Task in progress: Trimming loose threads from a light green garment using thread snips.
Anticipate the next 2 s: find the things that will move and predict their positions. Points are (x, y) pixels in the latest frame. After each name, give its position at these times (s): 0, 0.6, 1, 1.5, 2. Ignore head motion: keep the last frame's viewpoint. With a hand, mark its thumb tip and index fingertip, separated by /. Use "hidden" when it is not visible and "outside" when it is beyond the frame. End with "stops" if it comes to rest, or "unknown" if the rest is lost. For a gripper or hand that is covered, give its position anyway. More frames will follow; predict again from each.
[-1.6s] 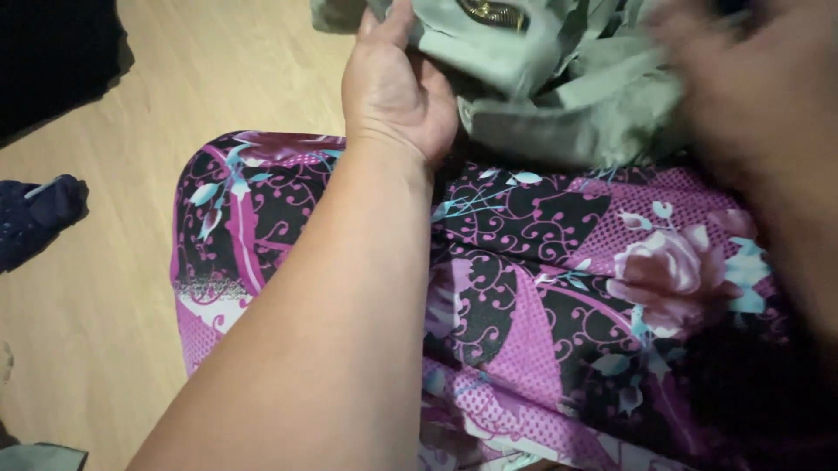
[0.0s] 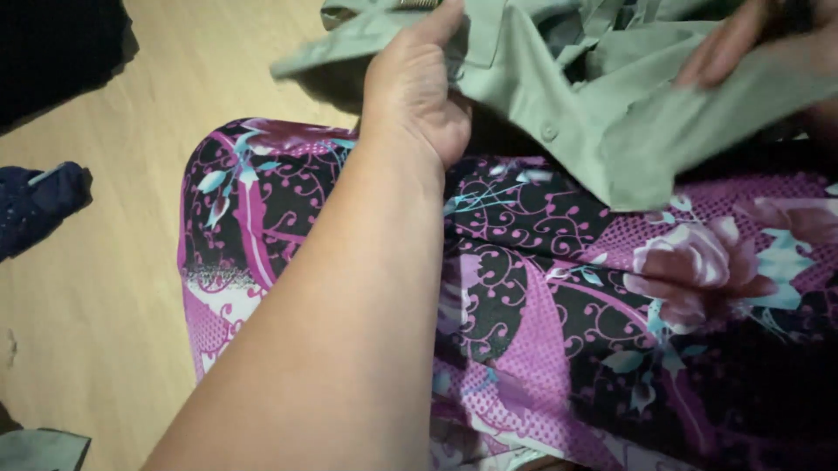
light green button-up shirt: (563, 79) (554, 55) (572, 19) (574, 29) (568, 48)
black thread snips: hidden (619, 26) outside outside outside
left hand: outside outside (589, 11)/(507, 84) (577, 7)/(542, 68) (555, 16)/(551, 47)
right hand: (798, 62)/(768, 47) (557, 61)/(565, 54) (576, 34)/(578, 27) (575, 33)/(605, 1) (587, 5)/(590, 8)

